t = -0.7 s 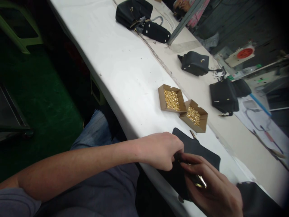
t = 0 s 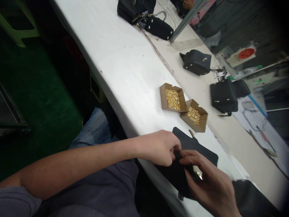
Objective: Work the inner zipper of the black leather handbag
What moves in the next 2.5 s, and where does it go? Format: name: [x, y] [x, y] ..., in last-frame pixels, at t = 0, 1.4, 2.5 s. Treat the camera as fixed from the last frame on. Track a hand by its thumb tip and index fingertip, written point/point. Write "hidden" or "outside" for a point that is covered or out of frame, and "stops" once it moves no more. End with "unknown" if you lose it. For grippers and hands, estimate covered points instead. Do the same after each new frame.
black leather flap handbag with beige lining: [186, 164] [189, 164] [213, 174]
left hand: [171, 159]/[178, 159] [173, 161]/[173, 165] [178, 161]/[177, 164]
right hand: [188, 165]/[184, 165] [189, 170]/[180, 164] [198, 172]/[193, 170]

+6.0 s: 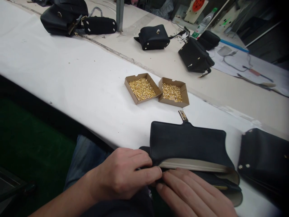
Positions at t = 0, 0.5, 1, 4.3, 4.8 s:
black leather flap handbag with beige lining: [192, 169] [192, 169] [193, 173] [202, 177] [193, 172]
left hand: [152, 177]/[161, 175] [159, 185]/[160, 172] [156, 179]/[157, 176] [159, 187]/[157, 170] [158, 181]/[157, 175]

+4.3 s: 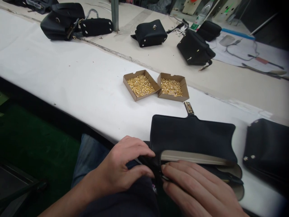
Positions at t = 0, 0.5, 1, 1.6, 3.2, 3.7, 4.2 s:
black leather flap handbag with beige lining: [195, 163] [187, 159] [196, 161] [188, 152] [195, 157] [196, 158] [198, 159]
left hand: [156, 175]/[153, 159] [154, 169]/[154, 165] [163, 161]/[156, 169] [156, 146]/[155, 160] [152, 164]/[153, 167] [153, 160]/[160, 162] [157, 174]/[159, 163]

